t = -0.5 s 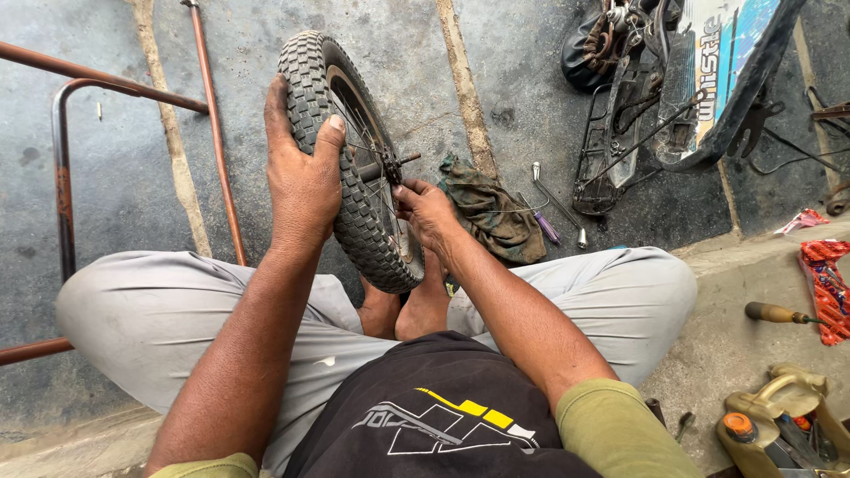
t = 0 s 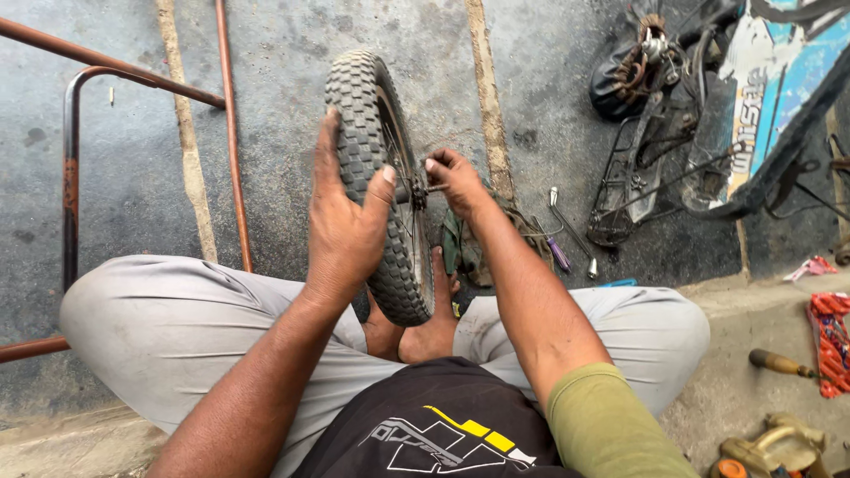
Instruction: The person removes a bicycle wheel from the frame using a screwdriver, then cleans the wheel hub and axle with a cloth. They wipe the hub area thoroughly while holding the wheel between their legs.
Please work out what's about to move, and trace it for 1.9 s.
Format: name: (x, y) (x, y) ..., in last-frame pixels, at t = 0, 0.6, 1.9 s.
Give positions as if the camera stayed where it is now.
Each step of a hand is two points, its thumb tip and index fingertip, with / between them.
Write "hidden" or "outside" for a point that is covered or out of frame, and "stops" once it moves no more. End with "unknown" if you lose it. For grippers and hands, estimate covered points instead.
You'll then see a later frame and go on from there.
small bicycle wheel with knobby tire: (381, 186) (372, 174) (404, 181)
small dark curved scrap of debris: (425, 170) (536, 2) (507, 48)
left hand: (389, 173)/(326, 111) (389, 161)/(329, 101) (431, 183)/(399, 100)
right hand: (426, 162)/(426, 160) outside (439, 190)/(441, 179)

